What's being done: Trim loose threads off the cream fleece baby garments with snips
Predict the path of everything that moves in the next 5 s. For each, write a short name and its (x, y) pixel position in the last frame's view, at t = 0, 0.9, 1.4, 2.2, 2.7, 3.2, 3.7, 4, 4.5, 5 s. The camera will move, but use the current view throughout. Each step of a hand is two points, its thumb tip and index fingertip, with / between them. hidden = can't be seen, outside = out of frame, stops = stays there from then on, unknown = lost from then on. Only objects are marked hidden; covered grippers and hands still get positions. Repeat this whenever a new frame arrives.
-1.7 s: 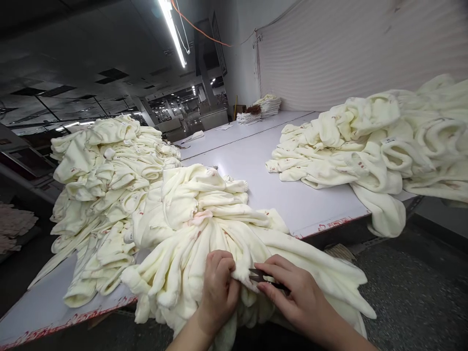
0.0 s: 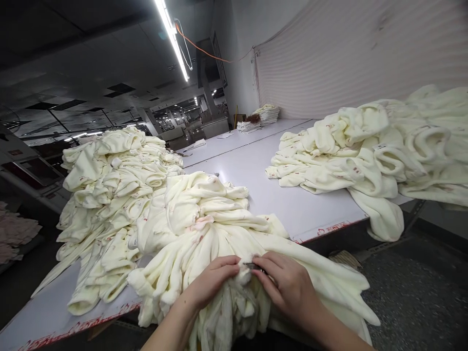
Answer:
black thread snips: (257, 268) (267, 247) (249, 222) (265, 226) (269, 230) (275, 237) (269, 235) (265, 241) (268, 240) (258, 236)
bundle of cream fleece baby garments: (218, 248) (216, 246) (213, 212) (218, 205) (217, 216) (213, 215) stops
left hand: (238, 267)/(240, 270) (194, 269)/(209, 255) (209, 221)/(214, 217) (228, 205)/(233, 200) (232, 250)/(246, 248) (252, 243)/(254, 240) (243, 243)/(247, 235) (244, 244)/(247, 233) (245, 240)/(247, 228) (238, 232)/(246, 243)
right hand: (260, 271)/(252, 264) (261, 245)/(255, 244) (243, 220)/(236, 223) (259, 219)/(254, 222) (279, 259)/(265, 245) (266, 238)/(261, 234) (264, 237)/(262, 235) (265, 244)/(258, 235) (265, 243)/(261, 237) (260, 239)/(252, 232)

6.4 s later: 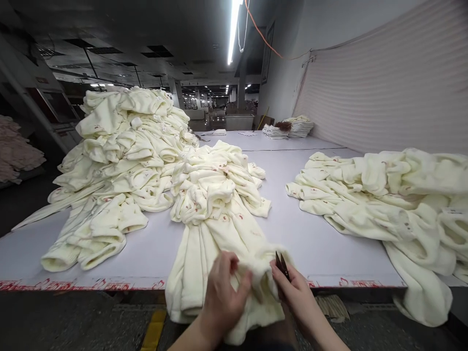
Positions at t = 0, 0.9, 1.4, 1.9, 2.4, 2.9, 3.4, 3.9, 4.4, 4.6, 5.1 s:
black thread snips: (282, 268) (279, 268) (278, 252) (270, 263) (266, 259) (265, 304) (277, 305) (286, 313) (281, 306) stops
bundle of cream fleece baby garments: (220, 221) (221, 218) (220, 219) (219, 221) (220, 221) (222, 221) (223, 223) (228, 225) stops
left hand: (250, 271)/(244, 260) (239, 270)/(245, 266) (249, 262)/(254, 268) (244, 251)/(252, 259) (254, 247)/(261, 257) (253, 233)/(257, 232) (232, 328)/(250, 291) (249, 309)/(261, 310) (234, 300)/(243, 309) (233, 301)/(240, 310) (238, 300)/(237, 309)
right hand: (271, 264)/(265, 268) (275, 271)/(269, 262) (278, 257)/(274, 252) (263, 261)/(257, 255) (268, 259)/(262, 252) (254, 307)/(257, 316) (264, 305)/(261, 299) (280, 310)/(275, 306) (269, 314)/(264, 287) (272, 305)/(263, 294) (264, 302)/(264, 307)

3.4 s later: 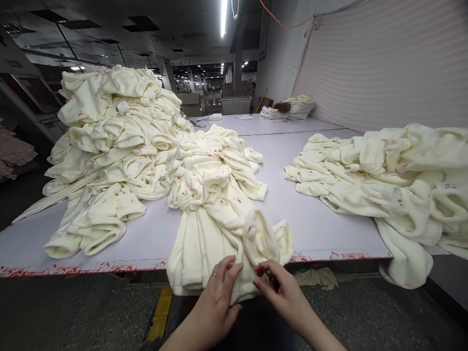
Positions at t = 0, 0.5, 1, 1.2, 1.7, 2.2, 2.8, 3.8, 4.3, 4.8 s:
black thread snips: (270, 279) (278, 286) (274, 279) (268, 277) (270, 278) (272, 274) (259, 251) (232, 292) (264, 255) (257, 253)
left hand: (229, 301)/(245, 268) (244, 283)/(255, 284) (230, 276)/(238, 284) (229, 278)/(235, 285) (233, 277)/(232, 285) (234, 273)/(231, 276) (234, 246)/(236, 235) (251, 216)/(254, 208) (241, 267)/(238, 265) (228, 262)/(233, 256)
right hand: (258, 280)/(255, 275) (273, 283)/(268, 280) (262, 287)/(258, 264) (265, 280)/(257, 270) (257, 277)/(257, 281) (262, 271)/(258, 266) (263, 257)/(254, 252) (236, 304)/(227, 285) (250, 254)/(247, 253) (258, 255)/(251, 253)

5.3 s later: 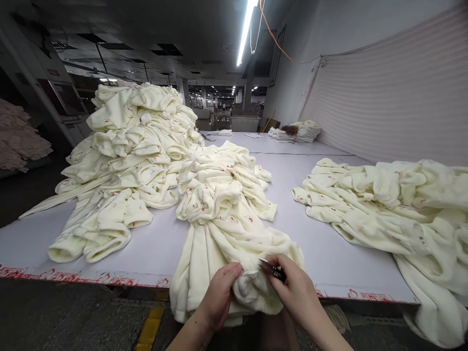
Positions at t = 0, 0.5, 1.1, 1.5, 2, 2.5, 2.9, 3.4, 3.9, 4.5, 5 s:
black thread snips: (273, 270) (269, 275) (251, 301) (256, 268) (256, 277) (255, 275) (256, 269) (250, 262) (237, 279) (248, 267) (247, 267)
left hand: (242, 263)/(252, 270) (244, 261)/(255, 265) (255, 241)/(265, 248) (233, 276)/(230, 281) (230, 281)/(235, 277) (234, 278)/(236, 264) (230, 258)/(241, 263) (235, 258)/(245, 259) (206, 249)/(208, 249) (211, 280)/(215, 273) (221, 272)/(224, 264)
right hand: (272, 272)/(268, 267) (267, 275)/(262, 268) (243, 307)/(243, 287) (247, 269)/(246, 272) (253, 281)/(246, 270) (255, 277)/(250, 267) (251, 271)/(249, 264) (254, 267)/(250, 262) (230, 280)/(225, 278) (243, 270)/(238, 261) (246, 267)/(241, 260)

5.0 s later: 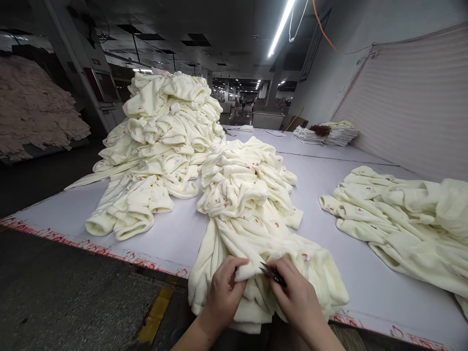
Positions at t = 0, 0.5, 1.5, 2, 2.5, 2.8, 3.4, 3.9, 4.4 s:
black thread snips: (273, 274) (267, 268) (252, 300) (264, 289) (267, 291) (275, 278) (269, 279) (266, 279) (242, 293)
left hand: (244, 274)/(248, 266) (241, 253)/(252, 252) (235, 249)/(238, 243) (236, 282)/(239, 279) (230, 286)/(232, 264) (243, 283)/(253, 282) (240, 267)/(253, 265) (247, 267)/(262, 268) (240, 236)/(247, 236)
right hand: (272, 274)/(266, 265) (266, 267)/(261, 261) (250, 307)/(244, 302) (254, 294)/(250, 282) (262, 294)/(257, 286) (271, 277)/(267, 271) (266, 280)/(262, 278) (269, 283)/(264, 271) (242, 303)/(239, 292)

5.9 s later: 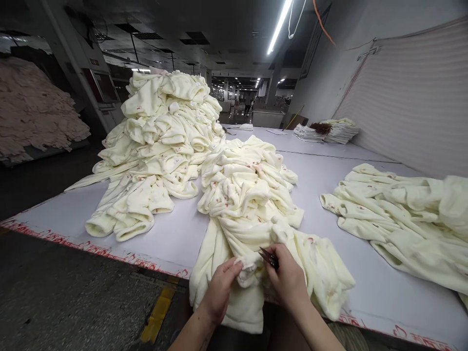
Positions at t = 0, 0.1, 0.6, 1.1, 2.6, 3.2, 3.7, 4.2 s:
black thread snips: (269, 257) (272, 262) (262, 271) (244, 302) (258, 280) (256, 291) (259, 289) (263, 293)
left hand: (243, 261)/(254, 263) (241, 258)/(252, 261) (245, 262)/(257, 262) (250, 243)/(258, 234) (226, 280)/(236, 287) (228, 279)/(241, 280) (227, 274)/(243, 279) (230, 268)/(259, 279)
right hand: (272, 261)/(268, 258) (270, 263)/(267, 261) (263, 273)/(258, 262) (236, 311)/(238, 301) (257, 279)/(256, 277) (251, 290)/(247, 281) (253, 291)/(250, 284) (253, 294)/(249, 284)

